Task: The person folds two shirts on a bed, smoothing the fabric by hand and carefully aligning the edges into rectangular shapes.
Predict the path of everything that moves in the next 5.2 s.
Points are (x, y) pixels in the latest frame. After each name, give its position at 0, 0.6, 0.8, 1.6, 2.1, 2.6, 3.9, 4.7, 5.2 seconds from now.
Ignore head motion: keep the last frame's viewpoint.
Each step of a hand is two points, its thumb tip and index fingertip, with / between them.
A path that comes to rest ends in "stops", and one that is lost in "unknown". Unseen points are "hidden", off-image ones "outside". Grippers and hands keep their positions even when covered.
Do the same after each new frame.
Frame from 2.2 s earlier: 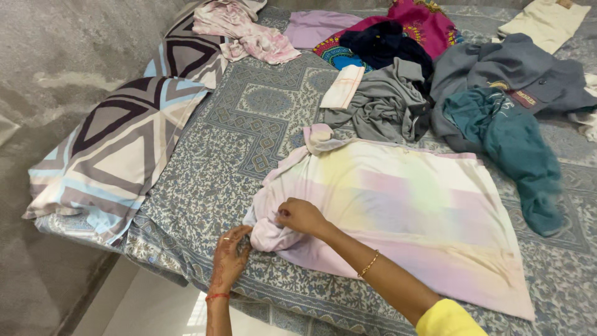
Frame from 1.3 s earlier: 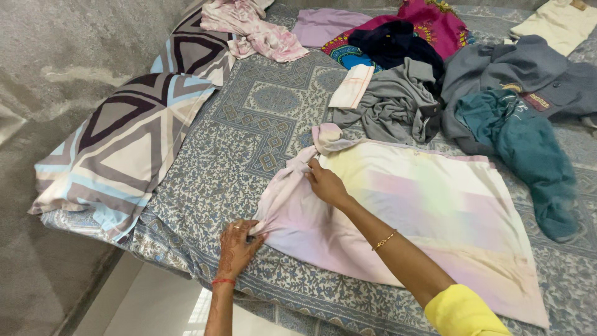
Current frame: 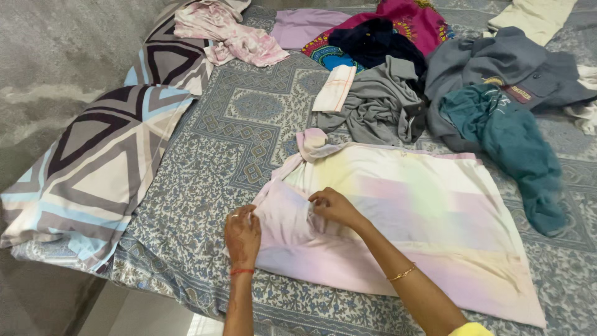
pastel tie-dye T-shirt: (392, 219) (390, 217) (388, 218) (387, 219) (387, 216) (380, 209) (358, 213) (371, 216) (364, 216)
left hand: (255, 215)/(254, 208) (291, 203)/(281, 187) (290, 200)/(277, 183) (288, 199)/(274, 184) (246, 220)/(232, 220) (234, 218)/(229, 221) (331, 162)/(317, 151) (334, 148)/(330, 142) (321, 162)/(323, 156)
right hand: (317, 208)/(311, 201) (328, 214)/(328, 214) (314, 209)/(319, 213) (301, 226)/(304, 204) (297, 170)/(295, 169) (271, 161)/(273, 158) (463, 173)/(468, 166) (489, 162)/(495, 161) (507, 185)/(505, 178)

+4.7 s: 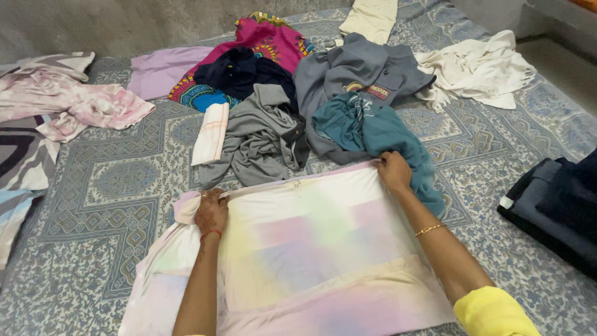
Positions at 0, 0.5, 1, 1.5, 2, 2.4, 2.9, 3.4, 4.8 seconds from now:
pastel tie-dye T-shirt: (289, 257) (276, 270) (273, 304) (279, 310) (274, 302) (281, 301) (278, 297) (287, 284) (286, 292)
left hand: (226, 198)/(221, 192) (207, 229)/(207, 220) (190, 292)/(199, 280) (211, 303)/(211, 291) (312, 262)/(300, 235) (298, 261)/(280, 235) (164, 290)/(166, 280) (164, 280)/(158, 269) (146, 248)/(140, 253)
right hand: (375, 163)/(379, 160) (394, 184)/(390, 178) (421, 258)/(413, 248) (414, 267)/(406, 262) (337, 255)/(348, 226) (367, 238)/(388, 214) (289, 250)/(293, 228) (166, 281)/(178, 248) outside

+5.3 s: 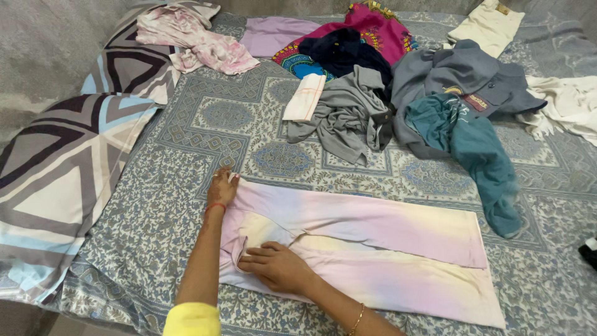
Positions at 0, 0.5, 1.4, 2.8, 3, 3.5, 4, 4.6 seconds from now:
left hand: (238, 175)/(229, 168) (246, 243)/(243, 228) (229, 192)/(222, 190) (219, 168)/(215, 174) (239, 178)/(230, 183) (227, 177)/(224, 178) (307, 210)/(300, 188) (314, 225)/(309, 203)
right hand: (258, 275)/(241, 266) (263, 275)/(243, 272) (282, 251)/(270, 235) (301, 189)/(306, 187) (302, 189)/(306, 187) (302, 188)/(307, 187) (341, 211)/(349, 190) (436, 233)/(454, 211)

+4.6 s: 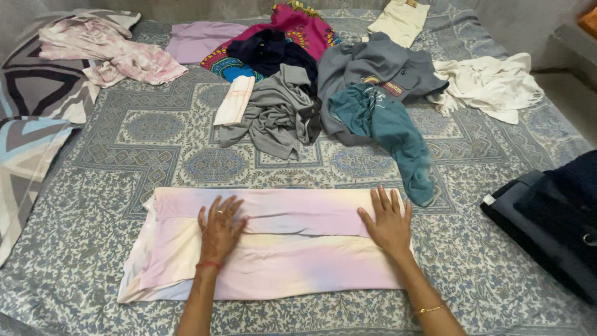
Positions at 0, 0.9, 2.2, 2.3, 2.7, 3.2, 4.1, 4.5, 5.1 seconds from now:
pastel tie-dye T-shirt: (275, 243) (266, 247) (236, 244) (236, 246) (235, 249) (234, 248) (237, 247) (236, 244) (208, 243)
left hand: (250, 221)/(243, 202) (311, 243)/(311, 232) (275, 217)/(292, 207) (276, 217)/(292, 210) (279, 221)/(302, 214) (265, 216)/(288, 208) (304, 247)/(298, 224) (303, 248)/(298, 224) (222, 256)/(249, 232)
right hand: (361, 211)/(374, 189) (392, 217)/(404, 206) (283, 233)/(285, 217) (281, 237)/(284, 219) (301, 256)/(290, 246) (320, 264)/(315, 256) (327, 243)/(334, 223) (319, 243)/(321, 218) (264, 229)/(262, 198)

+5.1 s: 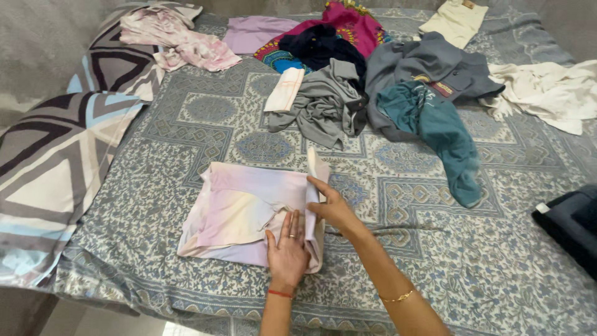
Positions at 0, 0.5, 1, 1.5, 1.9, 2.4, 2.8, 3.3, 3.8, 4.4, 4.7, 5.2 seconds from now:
pastel tie-dye T-shirt: (257, 213) (252, 213) (252, 213) (251, 217) (249, 215) (247, 215) (249, 216) (249, 218) (248, 215) (334, 228) (313, 222) (306, 223)
left hand: (268, 227)/(293, 209) (256, 249)/(283, 227) (265, 250)/(281, 233) (267, 258)/(239, 252) (272, 196)/(252, 185) (260, 197)/(256, 188) (259, 197)/(253, 186) (268, 206)/(258, 193) (281, 220)/(268, 204) (345, 237)/(350, 218) (307, 248)/(325, 231) (295, 264)/(310, 246)
right hand: (309, 206)/(308, 178) (264, 213)/(266, 189) (299, 212)/(300, 191) (294, 222)/(302, 196) (294, 222)/(304, 197) (295, 215)/(305, 191) (302, 190)/(310, 174) (297, 213)/(305, 195) (296, 219)/(300, 191) (377, 220)/(382, 185) (320, 209)/(327, 174) (277, 229)/(279, 188)

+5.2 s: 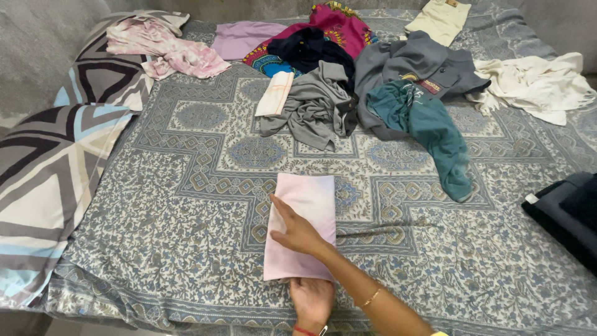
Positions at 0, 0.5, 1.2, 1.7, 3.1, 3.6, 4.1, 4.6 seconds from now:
pastel tie-dye T-shirt: (301, 226) (301, 229) (300, 229) (303, 232) (349, 240) (352, 241) (354, 238) (469, 218)
left hand: (293, 267)/(307, 249) (300, 291)/(315, 286) (311, 194)/(300, 176) (304, 198)/(291, 181) (306, 234)/(296, 218) (306, 240)/(306, 220) (307, 254)/(308, 218) (405, 218)/(413, 176)
right hand: (273, 233)/(272, 192) (299, 265)/(296, 237) (302, 277)/(303, 248) (314, 229)/(320, 219) (401, 244)/(410, 221) (397, 233)/(393, 219) (400, 246)/(400, 216) (531, 249)/(545, 215)

